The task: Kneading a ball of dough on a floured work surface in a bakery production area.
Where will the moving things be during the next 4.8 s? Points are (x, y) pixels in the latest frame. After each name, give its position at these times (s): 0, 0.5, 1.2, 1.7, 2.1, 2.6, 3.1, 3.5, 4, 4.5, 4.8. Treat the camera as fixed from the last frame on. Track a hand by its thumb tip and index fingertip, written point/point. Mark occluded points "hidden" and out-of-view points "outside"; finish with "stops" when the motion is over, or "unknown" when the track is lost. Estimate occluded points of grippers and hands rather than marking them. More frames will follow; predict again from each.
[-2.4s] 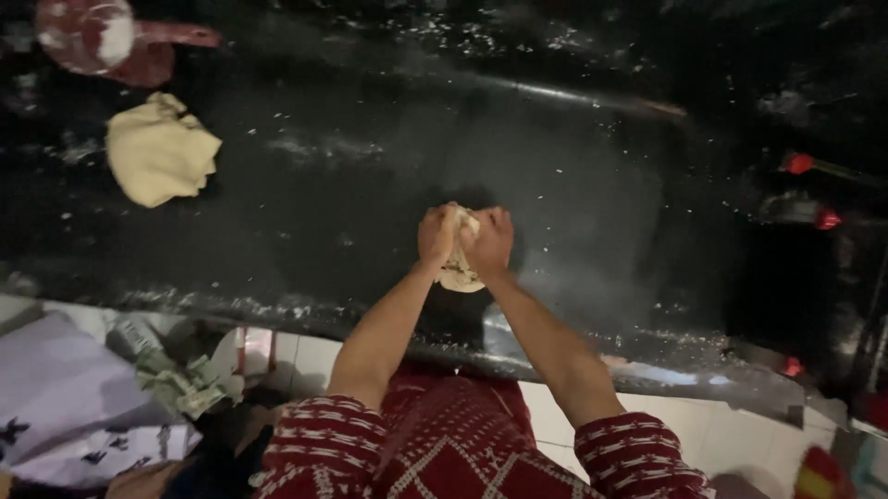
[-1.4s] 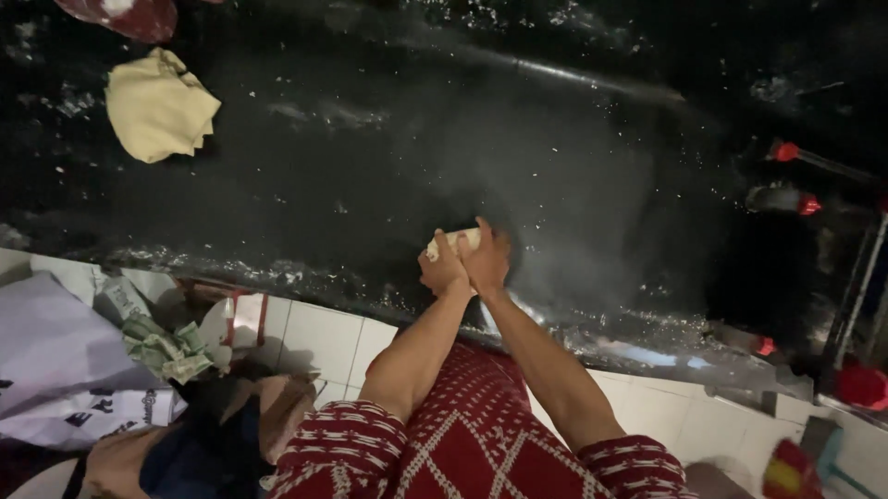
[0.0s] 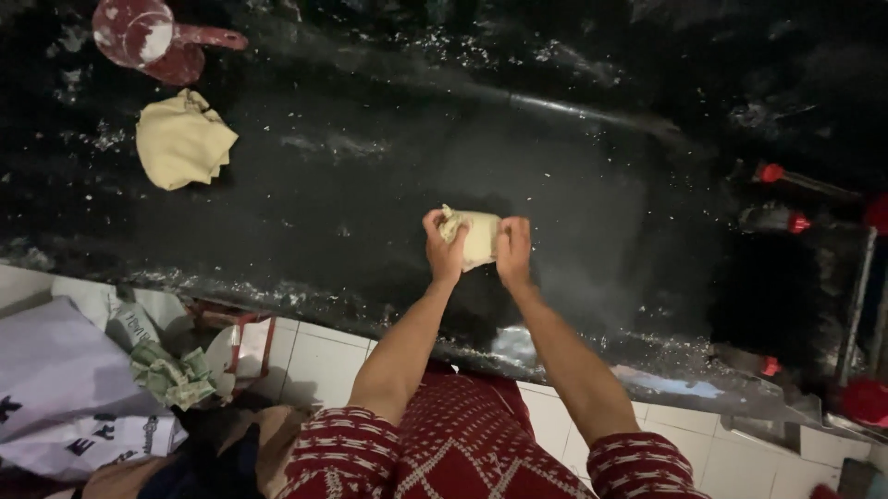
pale yellow lump of dough: (472, 237) (474, 231) (472, 234) (460, 258) (453, 260) (460, 264) (462, 260) (458, 258) (469, 244) (471, 261) (464, 267)
left hand: (468, 225)/(441, 211) (468, 216)/(458, 209) (460, 228)/(454, 211) (449, 226)/(438, 235) (429, 240)/(433, 249) (430, 242)/(431, 251) (431, 232)/(435, 240) (428, 224)/(427, 238) (450, 217)/(450, 218) (469, 226)/(431, 233) (484, 239)/(466, 237)
right hand: (505, 234)/(504, 230) (495, 202)/(496, 209) (497, 223)/(496, 215) (479, 237)/(484, 241) (466, 232)/(471, 240) (475, 229)/(477, 239) (482, 234)/(478, 242) (477, 232)/(476, 241) (503, 239)/(497, 234) (501, 245)/(507, 242) (486, 243)/(498, 245)

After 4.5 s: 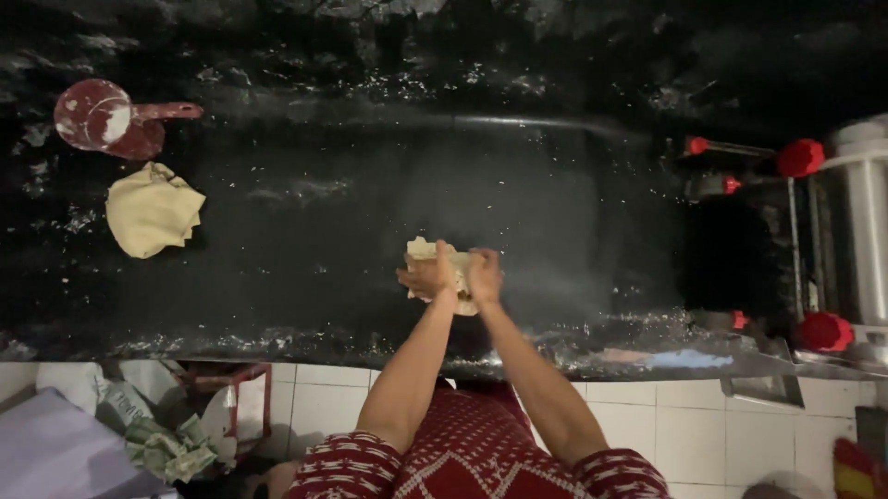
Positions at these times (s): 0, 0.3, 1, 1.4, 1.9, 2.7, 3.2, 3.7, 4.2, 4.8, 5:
pale yellow lump of dough: (447, 274) (442, 282) (456, 279) (460, 273) (457, 265) (458, 265) (464, 250) (459, 246) stops
left hand: (439, 241)/(404, 255) (455, 250)/(439, 253) (450, 239)/(455, 247) (454, 230)/(460, 237) (416, 306)/(412, 304) (400, 255)/(400, 253) (475, 269)/(436, 245) (440, 254)/(424, 247) (442, 244)/(419, 237) (434, 265)/(427, 251) (452, 248)/(422, 238)
right hand: (472, 253)/(478, 251) (458, 255)/(471, 255) (481, 237)/(484, 245) (493, 229)/(489, 240) (486, 216)/(495, 225) (468, 284)/(491, 277) (474, 276)/(487, 255) (481, 264)/(491, 251) (480, 220)/(492, 235) (485, 230)/(492, 244) (483, 235)/(494, 242)

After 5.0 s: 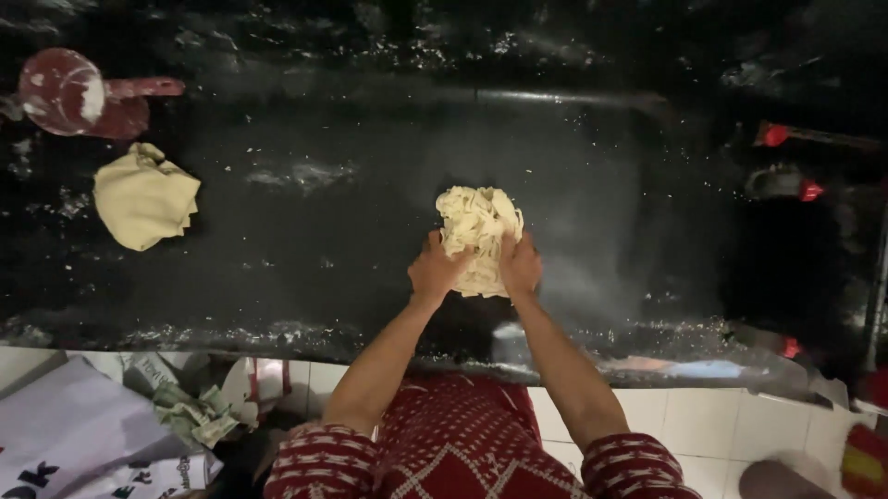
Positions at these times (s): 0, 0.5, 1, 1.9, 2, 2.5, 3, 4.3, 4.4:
pale yellow lump of dough: (480, 240) (481, 245) (477, 236) (484, 233) (485, 231) (487, 231) (495, 212) (478, 225) (479, 225)
left hand: (471, 249)/(438, 233) (460, 188)/(449, 187) (460, 182)/(463, 185) (475, 139)/(467, 150) (473, 142)/(467, 151) (475, 144)/(475, 147) (500, 135)/(499, 141) (418, 219)/(403, 211) (419, 217)/(403, 212)
right hand: (507, 232)/(518, 237) (501, 184)/(503, 195) (505, 179)/(500, 186) (505, 182)/(505, 176) (502, 169)/(502, 162) (507, 157)/(508, 161) (530, 149)/(518, 149) (519, 185)/(526, 182) (524, 188)/(527, 182)

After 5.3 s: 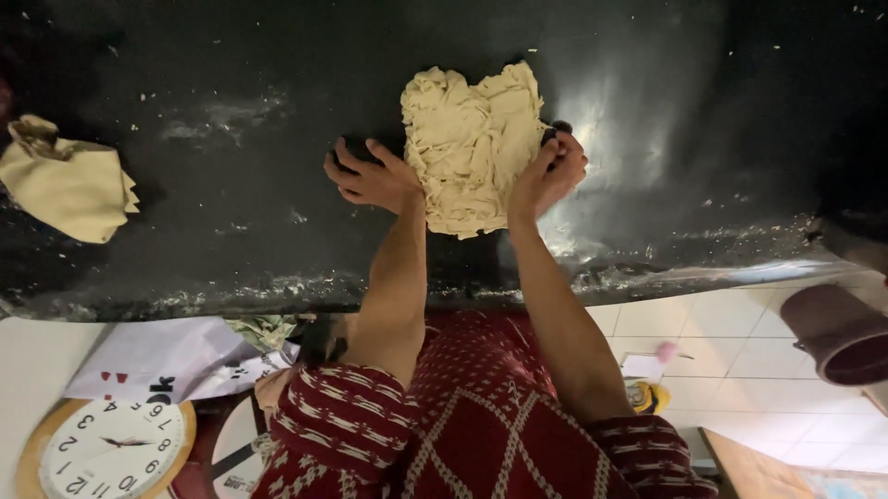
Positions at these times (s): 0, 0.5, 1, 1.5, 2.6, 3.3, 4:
pale yellow lump of dough: (472, 151) (470, 152) (473, 153) (475, 152) (460, 156) (460, 157) (460, 167)
left hand: (365, 141)/(339, 142) (364, 158)/(345, 151) (387, 171)/(364, 175) (382, 169)/(365, 176) (406, 186)/(384, 183) (387, 141)/(370, 134) (369, 135)/(356, 138)
right hand: (553, 143)/(557, 138) (539, 131)/(550, 128) (544, 132)/(554, 132) (512, 149)/(517, 134) (430, 152)/(429, 137) (381, 100)/(387, 99) (412, 65)/(412, 65)

